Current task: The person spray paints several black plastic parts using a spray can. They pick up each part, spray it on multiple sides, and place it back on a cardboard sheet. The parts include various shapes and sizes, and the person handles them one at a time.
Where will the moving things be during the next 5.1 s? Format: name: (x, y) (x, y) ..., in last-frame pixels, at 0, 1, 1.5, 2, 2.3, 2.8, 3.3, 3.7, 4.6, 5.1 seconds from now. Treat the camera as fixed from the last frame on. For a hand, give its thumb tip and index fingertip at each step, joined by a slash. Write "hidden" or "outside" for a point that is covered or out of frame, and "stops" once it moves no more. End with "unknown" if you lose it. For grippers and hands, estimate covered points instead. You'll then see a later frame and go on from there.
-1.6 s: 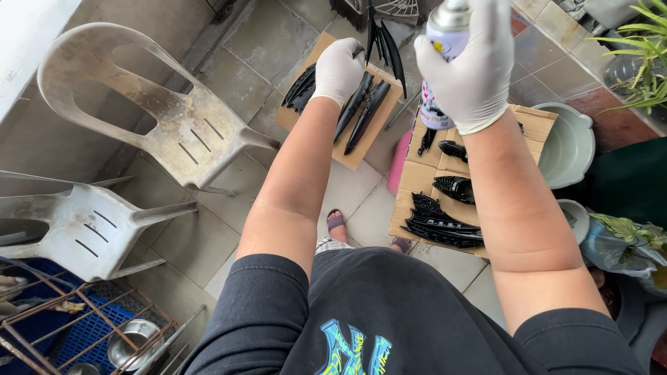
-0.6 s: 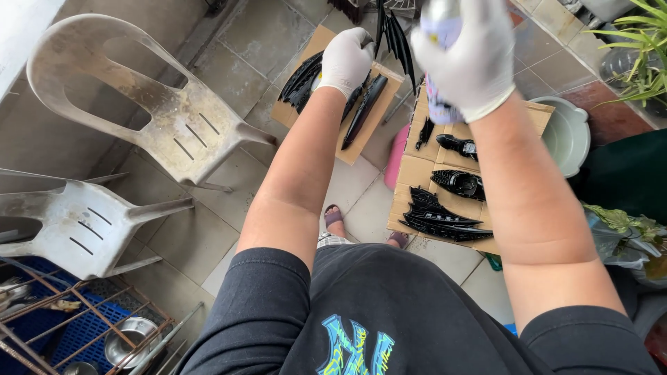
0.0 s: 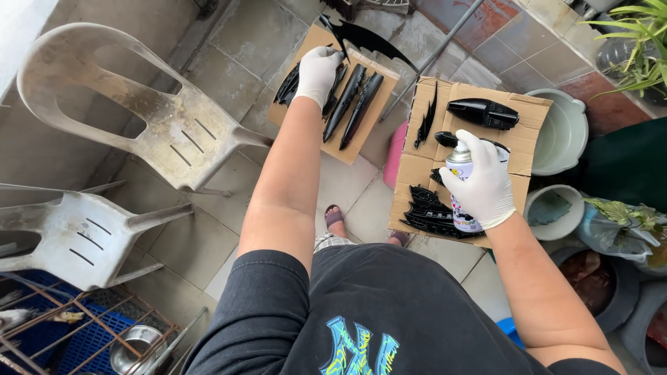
spray paint can: (465, 190) (469, 199) (457, 180) (423, 73) (455, 216) (474, 273) (460, 259) (458, 265) (541, 305) (536, 304)
black bat-wing shaped plastic part: (369, 42) (365, 39) (373, 61) (389, 79) (387, 63) (450, 99) (441, 99) (440, 112) (520, 139) (517, 137)
left hand: (340, 54)/(342, 55) (339, 55)/(344, 60) (344, 72)/(348, 77) (356, 89)/(352, 96) (357, 77)/(360, 76) (417, 102)/(413, 106) (412, 106)/(411, 105) (412, 118)/(413, 118) (503, 125)/(503, 131) (494, 123)/(495, 128)
right hand: (446, 172)/(458, 135) (446, 179)/(458, 140) (437, 161)/(446, 123) (400, 54)/(405, 6) (431, 199)/(443, 160) (463, 248)/(494, 220) (444, 235)/(471, 205) (444, 244)/(470, 217) (535, 286)/(553, 271) (530, 286)/(544, 271)

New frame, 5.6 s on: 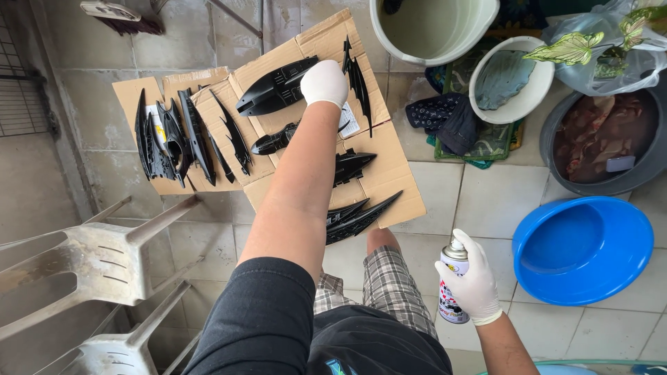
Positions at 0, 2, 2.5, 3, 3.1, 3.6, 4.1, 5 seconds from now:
spray paint can: (453, 284) outside (386, 338) outside outside outside outside outside
left hand: (328, 86)/(339, 88) (209, 289)/(211, 285) (204, 302)/(213, 295) (204, 301)/(214, 305) (209, 299)/(216, 301) (204, 290)/(212, 296) (202, 293)/(210, 298) (196, 360)/(197, 315)
right hand: (441, 264)/(457, 232) outside/(463, 332) (426, 354)/(418, 301) outside outside outside outside outside

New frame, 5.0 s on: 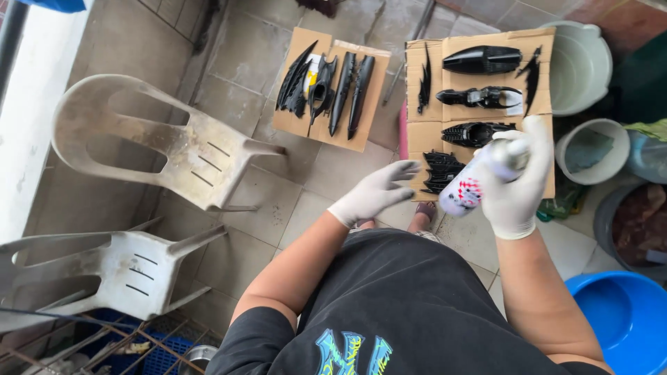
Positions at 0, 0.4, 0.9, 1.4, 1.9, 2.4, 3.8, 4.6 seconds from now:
spray paint can: (482, 179) (433, 175) (628, 171) (593, 249) (568, 213) (652, 195) (638, 182) (632, 138)
black tapered plastic hull shell: (483, 59) (483, 59) (483, 59) (483, 59) (483, 59) (483, 59) (472, 65) (575, 33)
left hand: (411, 194)/(415, 163) (432, 212)/(428, 168) (409, 201)/(417, 175) (352, 178)/(349, 186) (400, 140)/(393, 132) (438, 75)/(438, 62) (452, 72)/(448, 69) (523, 90)/(532, 74)
right hand: (490, 154)/(525, 122) (423, 179)/(484, 120) (659, 166)/(659, 151) outside (617, 194)/(650, 169) outside outside outside/(632, 69)

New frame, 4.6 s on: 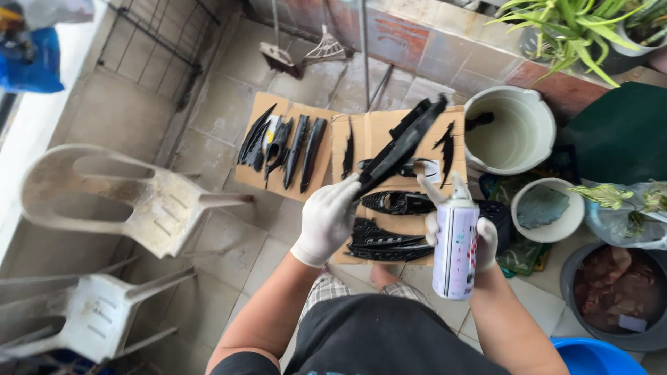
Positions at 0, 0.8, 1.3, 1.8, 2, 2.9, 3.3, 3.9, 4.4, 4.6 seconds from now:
spray paint can: (455, 245) (275, 320) (268, 321) (275, 318) (273, 318) (246, 319) (247, 280) (248, 282) (352, 267) (392, 256)
black tapered plastic hull shell: (399, 148) (258, 226) (246, 268) (255, 277) (237, 247) (207, 219) (258, 212) (250, 191) (232, 210) (216, 230)
left hand: (358, 196)/(362, 183) (257, 291)/(255, 286) (246, 281)/(246, 275) (263, 276)/(262, 273) (253, 279)/(245, 274) (242, 249)/(238, 250) (256, 256)/(256, 251) (247, 240)/(252, 232) (216, 246)/(216, 244) (200, 261)/(207, 257)
right hand: (492, 219)/(459, 178) (293, 321)/(274, 248) (272, 322)/(256, 253) (277, 314)/(258, 251) (276, 318)/(256, 251) (240, 326)/(226, 257) (256, 301)/(201, 238) (258, 307)/(207, 264) (348, 251)/(347, 221) (395, 234)/(388, 236)

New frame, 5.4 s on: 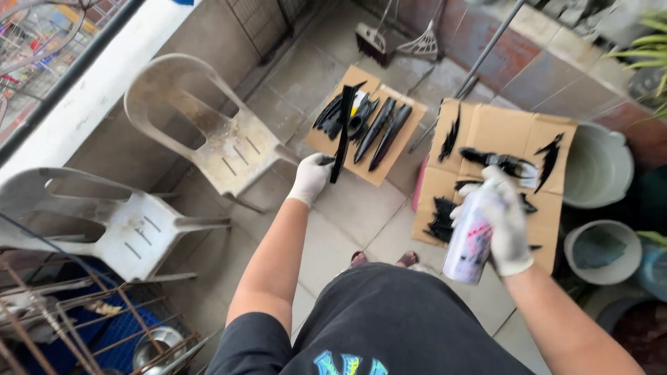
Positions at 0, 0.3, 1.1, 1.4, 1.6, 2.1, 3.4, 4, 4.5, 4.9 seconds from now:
spray paint can: (472, 234) (481, 217) (486, 118) (472, 77) (481, 74) (489, 25) (429, 96) (444, 68) (398, 159) (421, 178)
black tapered plastic hull shell: (342, 133) (352, 125) (428, 77) (432, 81) (413, 57) (405, 30) (415, 16) (412, 12) (409, 10) (413, 17)
left hand: (335, 165)/(336, 163) (348, 156)/(348, 152) (395, 118)/(401, 113) (389, 115)/(394, 117) (375, 92)/(383, 93) (368, 69)/(381, 64) (387, 56)/(395, 51) (397, 49)/(403, 44) (402, 45)/(404, 41) (406, 50)/(405, 52)
right hand: (506, 187)/(502, 170) (514, 162)/(522, 146) (505, 83)/(497, 35) (486, 44)/(506, 0) (486, 40)/outside outside (419, 66)/(429, 30) (439, 37)/(446, 2) (379, 148)/(382, 111) (402, 164)/(416, 129)

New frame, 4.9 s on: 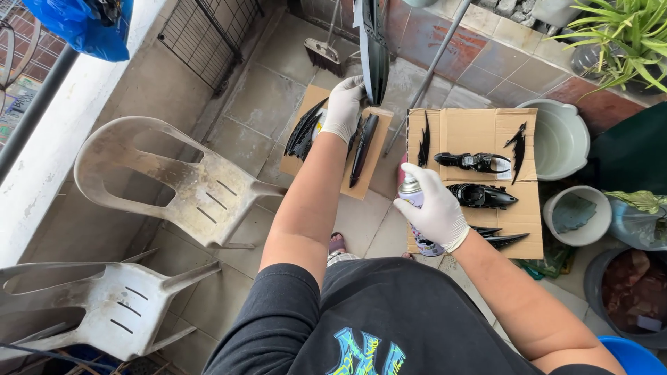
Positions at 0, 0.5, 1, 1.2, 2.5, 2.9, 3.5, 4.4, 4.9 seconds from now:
spray paint can: (419, 214) (452, 180) (480, 95) (444, 105) (481, 111) (378, 195) (389, 173) (478, 101) (451, 136)
black tapered plastic hull shell: (373, 47) (350, 61) (339, 65) (348, 62) (361, 69) (367, 70) (375, 67) (374, 56) (385, 56)
left hand: (372, 80)/(372, 81) (345, 90)/(344, 87) (319, 94)/(314, 88) (324, 94)/(318, 90) (335, 90)/(337, 86) (341, 90)/(344, 84) (354, 94)/(355, 85) (359, 104)/(368, 92) (366, 106)/(374, 100)
right hand: (397, 203)/(403, 166) (445, 154)/(461, 117) (492, 57)/(514, 30) (448, 70)/(460, 49) (483, 80)/(515, 49) (347, 181)/(356, 139) (368, 155)/(379, 119) (475, 69)/(500, 48) (441, 109)/(454, 75)

